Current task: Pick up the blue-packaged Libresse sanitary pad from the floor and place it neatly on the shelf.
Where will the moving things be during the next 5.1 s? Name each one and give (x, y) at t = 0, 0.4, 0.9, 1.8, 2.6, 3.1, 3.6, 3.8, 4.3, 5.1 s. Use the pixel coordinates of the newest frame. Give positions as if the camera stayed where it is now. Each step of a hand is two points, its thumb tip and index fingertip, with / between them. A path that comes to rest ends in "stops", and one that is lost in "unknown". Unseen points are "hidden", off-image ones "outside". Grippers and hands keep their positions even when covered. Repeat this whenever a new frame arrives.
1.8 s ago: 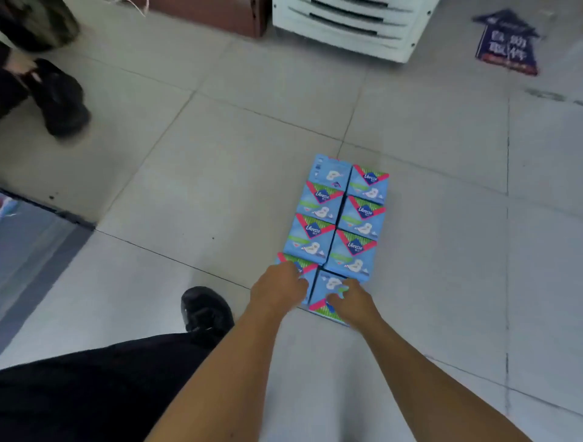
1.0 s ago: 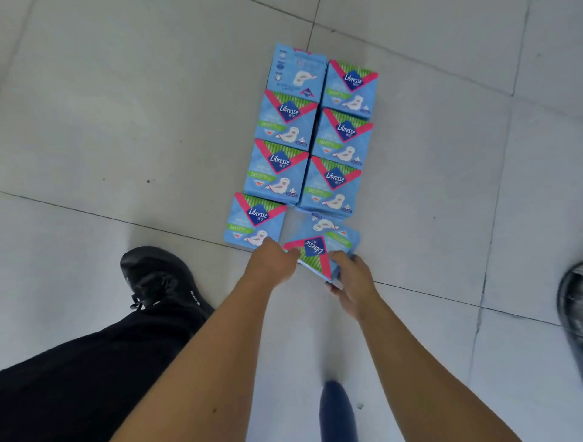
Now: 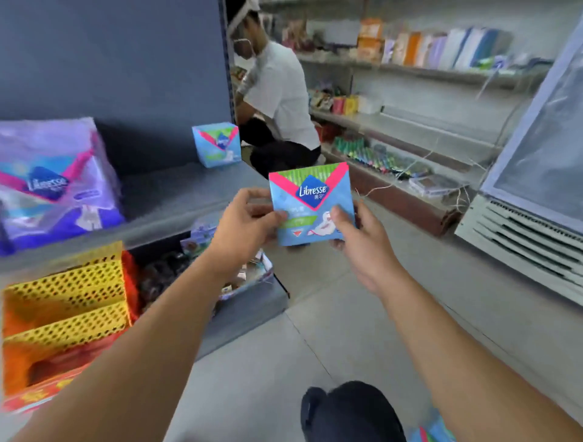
blue Libresse pad pack: (312, 204) (249, 161) (227, 149) (225, 148) stops
blue Libresse pad pack: outside outside outside outside outside outside outside outside outside (321, 195)
left hand: (283, 216)/(272, 200) (234, 166)/(224, 155) (215, 158)/(204, 149) (211, 164)/(203, 159) (379, 240)/(374, 236) (479, 414)/(471, 408) outside/(416, 435) outside/(403, 422) outside/(432, 429) (303, 196)/(293, 186)
right hand: (332, 212)/(329, 210) (262, 165)/(265, 162) (237, 155)/(244, 149) (242, 157)/(250, 153) (404, 265)/(402, 251) outside outside outside outside (339, 206)/(344, 186)

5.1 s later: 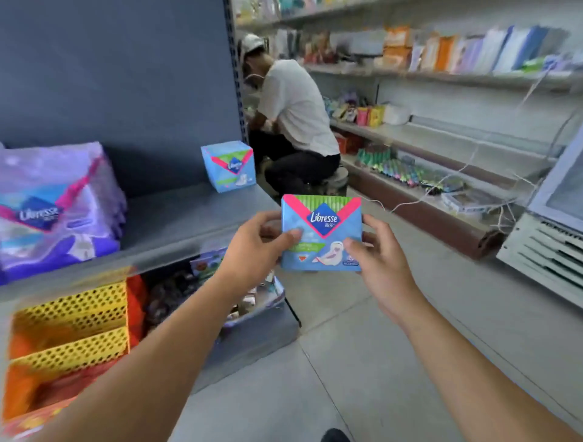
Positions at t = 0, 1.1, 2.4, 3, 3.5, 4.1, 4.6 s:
blue Libresse pad pack: (321, 232) (239, 174) (236, 164) stops
left hand: (300, 231)/(291, 219) (229, 179)/(213, 170) (473, 357)/(458, 332) outside outside outside (567, 411)/(541, 343)
right hand: (346, 242)/(352, 219) (254, 175)/(258, 164) (508, 385)/(504, 354) outside outside outside outside

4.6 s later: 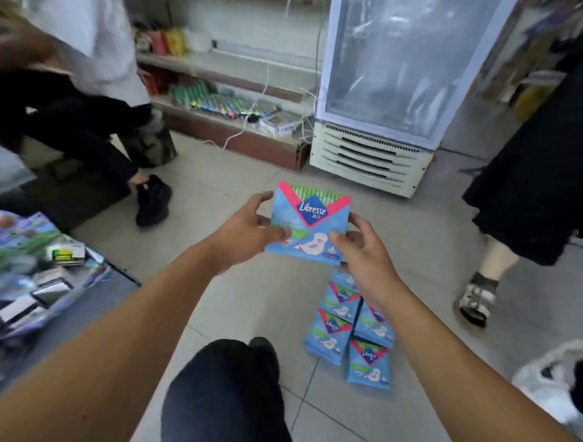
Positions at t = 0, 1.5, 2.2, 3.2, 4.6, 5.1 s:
blue Libresse pad pack: (309, 223) outside outside stops
blue Libresse pad pack: (329, 334) (329, 334) (329, 334) (329, 334) (185, 199) outside
left hand: (293, 236)/(280, 198) outside outside (326, 316)/(320, 312) (159, 204)/(137, 171) outside
right hand: (331, 233)/(338, 214) outside (43, 171)/(39, 157) (357, 335)/(360, 330) (210, 201)/(216, 191) outside

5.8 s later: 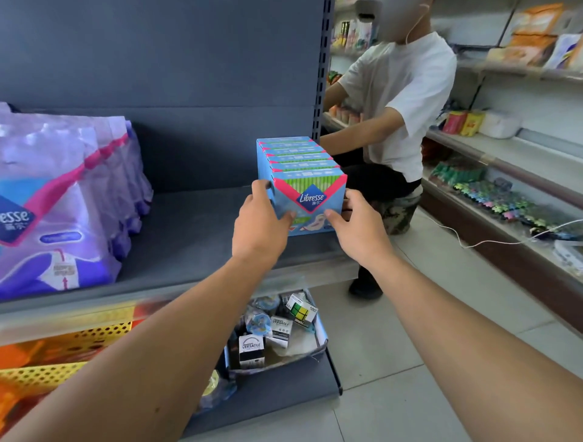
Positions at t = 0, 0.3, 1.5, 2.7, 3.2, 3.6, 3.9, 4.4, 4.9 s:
blue Libresse pad pack: (309, 203) (309, 204) hidden hidden hidden (308, 183) stops
blue Libresse pad pack: outside outside outside outside outside outside (355, 346) (317, 210) (318, 215)
left hand: (292, 213)/(271, 187) (291, 225)/(258, 189) unknown

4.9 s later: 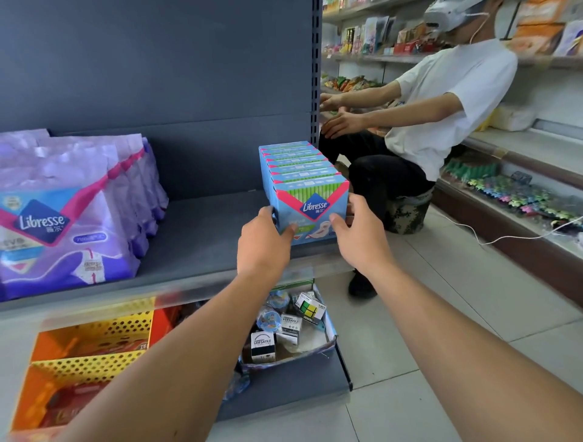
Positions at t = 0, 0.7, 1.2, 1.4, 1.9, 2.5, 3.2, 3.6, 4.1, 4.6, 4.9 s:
blue Libresse pad pack: (312, 211) (310, 197) stops
blue Libresse pad pack: outside outside outside outside outside outside (407, 360) (319, 226) stops
left hand: (293, 222)/(277, 210) (374, 299)/(372, 254) unknown
right hand: (334, 212)/(341, 199) (402, 304)/(409, 259) unknown

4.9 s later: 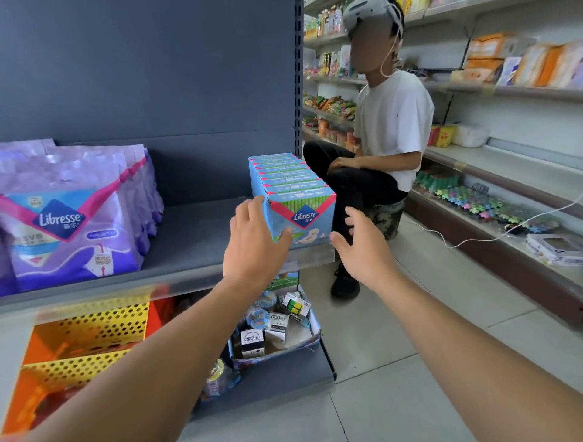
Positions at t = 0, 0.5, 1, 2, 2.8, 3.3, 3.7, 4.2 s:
blue Libresse pad pack: outside outside outside outside (409, 353) (207, 232) (213, 201) (225, 187)
left hand: (289, 228)/(263, 196) (399, 351)/(385, 305) outside outside (385, 383)/(371, 313) (176, 252)/(147, 213) (196, 212)/(179, 196) (211, 199)/(198, 188)
right hand: (332, 232)/(347, 206) (460, 375)/(453, 326) outside outside (447, 386)/(461, 356) (242, 245)/(256, 210) (225, 211)/(232, 205) (223, 211)/(228, 198)

